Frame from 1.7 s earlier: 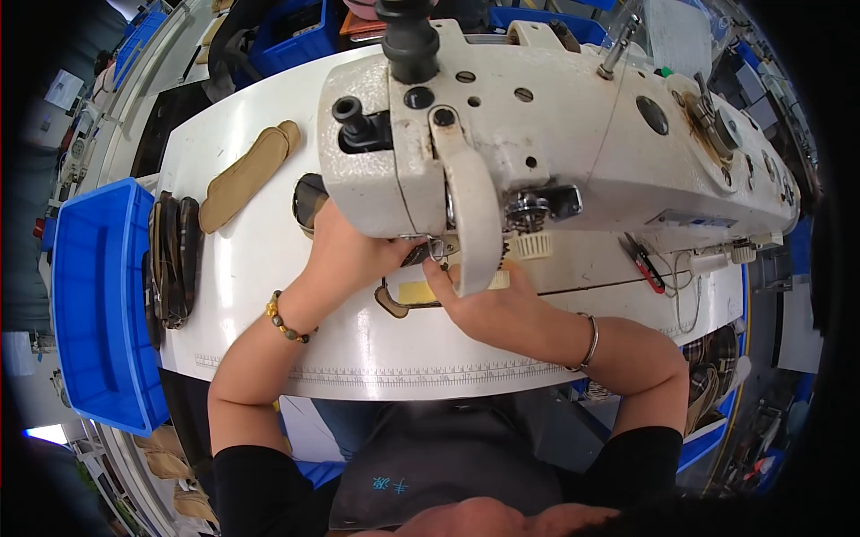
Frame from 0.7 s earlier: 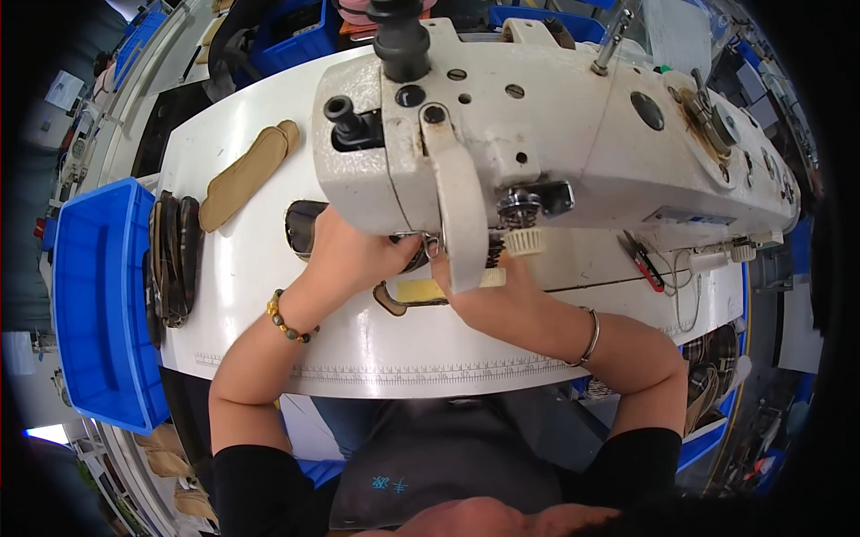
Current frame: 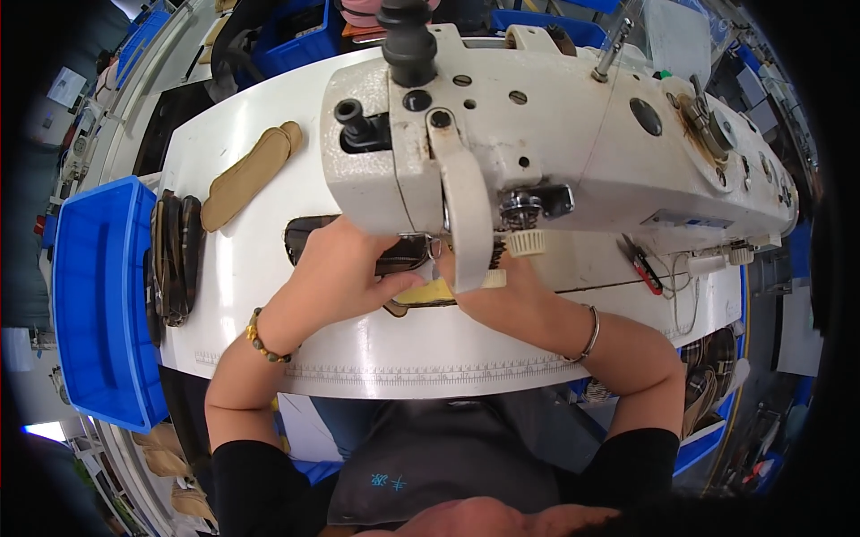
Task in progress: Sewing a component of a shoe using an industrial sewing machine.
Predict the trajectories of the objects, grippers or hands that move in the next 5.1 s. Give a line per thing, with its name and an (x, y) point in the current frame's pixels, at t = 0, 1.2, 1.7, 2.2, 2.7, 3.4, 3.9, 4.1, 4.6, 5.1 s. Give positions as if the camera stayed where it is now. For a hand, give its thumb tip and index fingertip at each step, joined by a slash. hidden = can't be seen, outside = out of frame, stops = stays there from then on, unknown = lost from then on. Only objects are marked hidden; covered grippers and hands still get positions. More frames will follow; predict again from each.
plaid fabric shoe upper with tan lining: (356, 247) (360, 267) (356, 257) (355, 251) (356, 249) (353, 248) (352, 249) (355, 251) (362, 257) (361, 258)
left hand: (399, 263)/(408, 238) (377, 245)/(407, 232) (395, 254)/(412, 242) (400, 264)/(415, 247) (401, 260)/(414, 248) (403, 254)/(406, 249) (411, 258)/(420, 247) (407, 268)/(418, 251) (412, 276)/(427, 249) (411, 270)/(427, 246)
right hand: (446, 271)/(441, 261) (445, 275)/(431, 257) (452, 281)/(437, 259) (446, 296)/(431, 261) (463, 263)/(462, 259) (454, 272)/(448, 266) (450, 282)/(440, 264) (457, 297)/(445, 272) (461, 295)/(447, 264) (462, 289)/(447, 258)

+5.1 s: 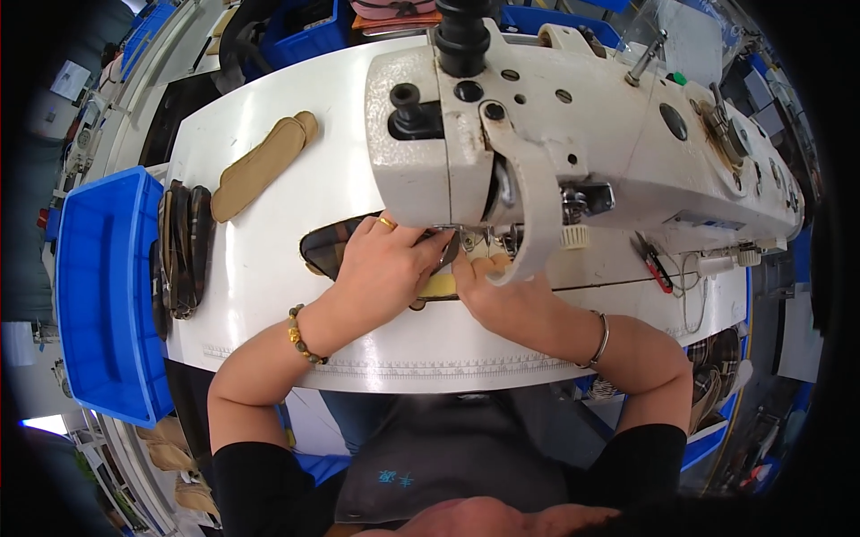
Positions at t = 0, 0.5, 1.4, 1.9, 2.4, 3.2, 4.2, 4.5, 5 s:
plaid fabric shoe upper with tan lining: (378, 251) (369, 250) (372, 247) (372, 245) (371, 248) (371, 252) (384, 269) (387, 272) (394, 292)
left hand: (427, 264)/(444, 240) (412, 266)/(435, 248) (423, 264)/(440, 250) (426, 263)/(439, 249) (417, 258)/(440, 243) (415, 252)/(439, 237) (420, 258)/(433, 244) (422, 258)/(428, 247) (404, 258)/(426, 247)
right hand: (477, 284)/(464, 253) (466, 286)/(451, 254) (473, 266)/(465, 255) (479, 265)/(468, 254) (477, 286)/(459, 259) (467, 285)/(449, 253) (465, 277)/(450, 249) (466, 272)/(452, 248) (466, 283)/(454, 259)

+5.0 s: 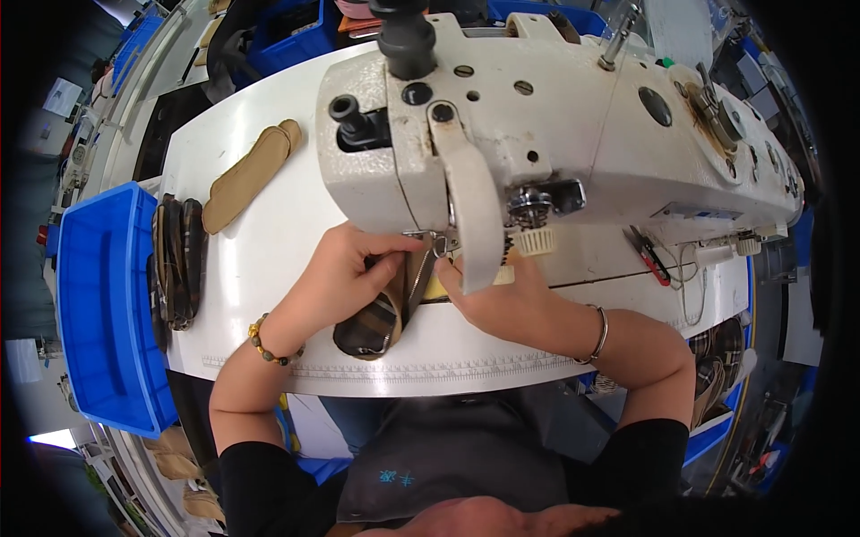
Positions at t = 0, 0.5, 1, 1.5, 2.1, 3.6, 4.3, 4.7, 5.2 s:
plaid fabric shoe upper with tan lining: (384, 295) (406, 295) (414, 297) (413, 300) (422, 302) (425, 303) (415, 303) (406, 302) (388, 289)
left hand: (393, 261)/(414, 249) (416, 235)/(392, 210) (416, 240)/(410, 215) (408, 257)/(419, 243) (409, 246)/(407, 229) (390, 262)/(399, 251) (397, 271)/(407, 259) (379, 277)/(390, 273) (407, 258)/(417, 241)

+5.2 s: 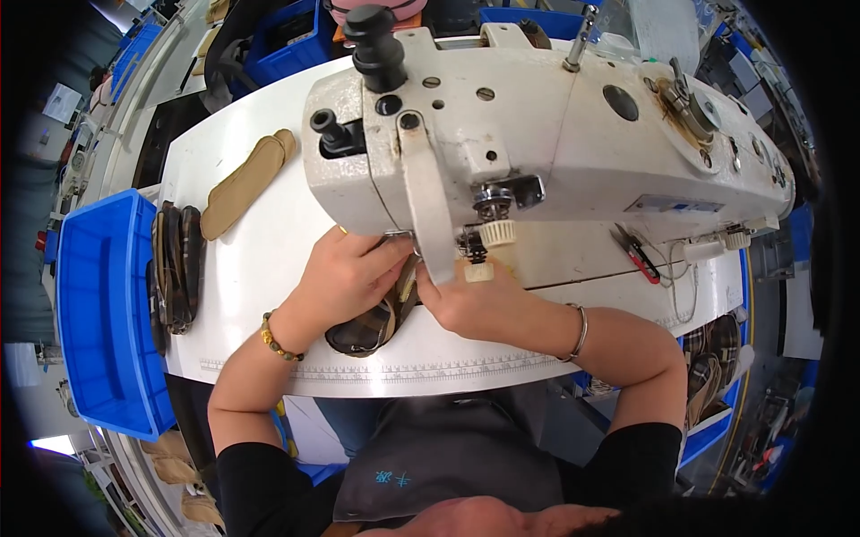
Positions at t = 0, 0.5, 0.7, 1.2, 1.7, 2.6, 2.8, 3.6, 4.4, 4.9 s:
plaid fabric shoe upper with tan lining: (379, 293) (387, 298) (386, 298) (395, 299) (393, 297) (399, 304) (409, 307) (406, 291) (406, 284) (401, 276)
left hand: (396, 262)/(406, 245) (400, 268)/(411, 249) (403, 267)/(413, 249) (403, 274)/(412, 252) (397, 267)/(417, 247) (408, 275)/(424, 258) (412, 279)/(432, 260) (412, 297)/(425, 286) (419, 269)/(424, 259) (406, 263)/(417, 250)
right hand: (445, 295)/(420, 267) (446, 294)/(432, 263) (444, 293)/(430, 262) (446, 285)/(434, 263) (435, 326)/(439, 312) (439, 323)/(444, 314) (442, 320)/(448, 315) (456, 307)/(460, 301) (444, 304)/(459, 302) (442, 269)/(439, 265)

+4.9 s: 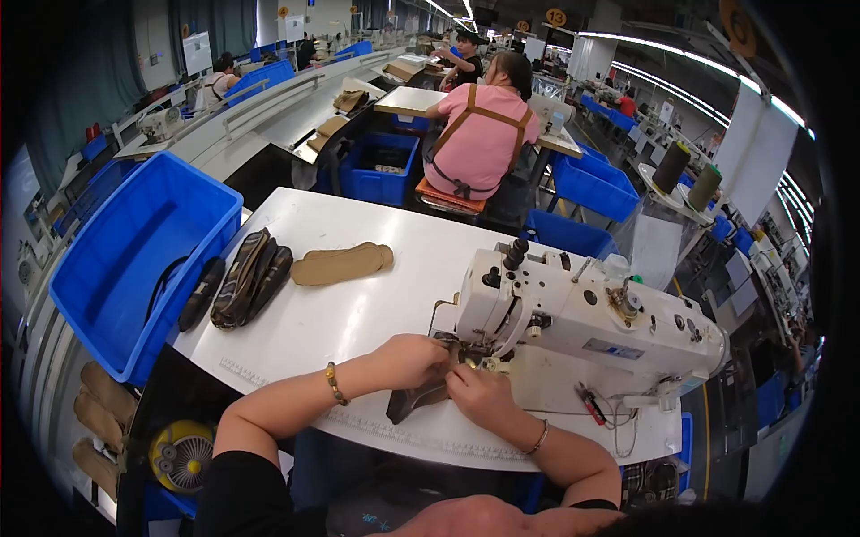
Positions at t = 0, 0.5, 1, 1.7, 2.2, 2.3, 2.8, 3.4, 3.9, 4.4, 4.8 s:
left hand: (431, 372)/(442, 367) (368, 287)/(369, 275) (445, 367)/(453, 360) (427, 394)/(445, 383) (420, 401)/(438, 391) (421, 402)/(438, 392) (429, 408)/(446, 393) (431, 405)/(446, 391) (435, 393)/(450, 381) (433, 397)/(447, 378) (425, 397)/(429, 387)
right hand: (454, 385)/(456, 380) (459, 391)/(453, 379) (461, 400)/(456, 393) (452, 411)/(452, 401) (432, 437)/(445, 424) (433, 439)/(445, 428) (444, 439)/(451, 427) (445, 434)/(451, 421) (449, 422)/(455, 409) (449, 417)/(449, 399) (445, 419)/(449, 405)

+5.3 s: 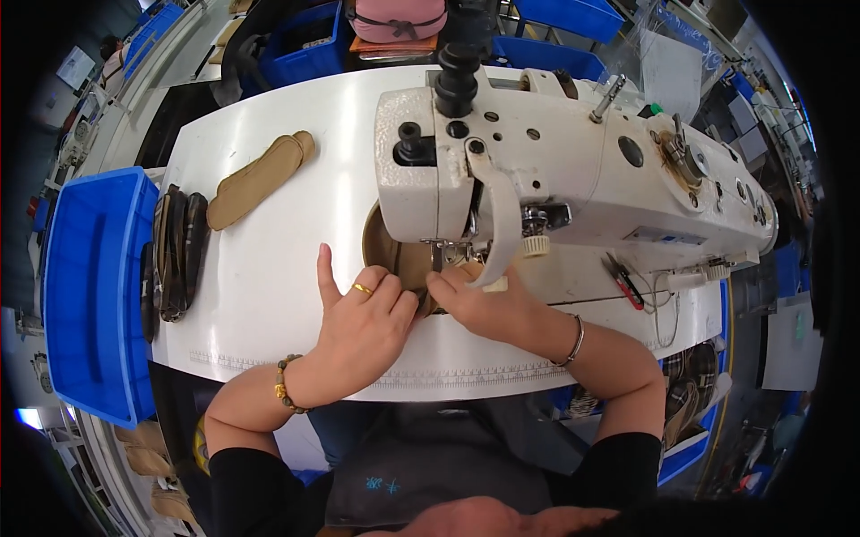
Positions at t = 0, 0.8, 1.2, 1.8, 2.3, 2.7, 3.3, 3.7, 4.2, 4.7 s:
plaid fabric shoe upper with tan lining: (399, 262) (404, 269) (400, 263) (389, 228) (382, 229) (375, 231) (385, 222) (383, 221) (374, 227) (372, 229)
left hand: (411, 313)/(402, 309) (418, 316)/(427, 305) (423, 315)/(433, 305) (420, 276)/(430, 262) (400, 291)/(427, 270) (405, 291)/(426, 265) (399, 284)/(412, 259) (403, 275)/(414, 263) (408, 282)/(425, 268) (411, 279)/(423, 267)
right hand: (449, 289)/(439, 279) (446, 330)/(448, 324) (449, 342)/(437, 315) (454, 299)/(440, 271) (455, 304)/(440, 279) (455, 295)/(441, 268) (463, 282)/(450, 264) (446, 268)/(443, 258) (442, 275)/(444, 271) (443, 280)/(446, 275)

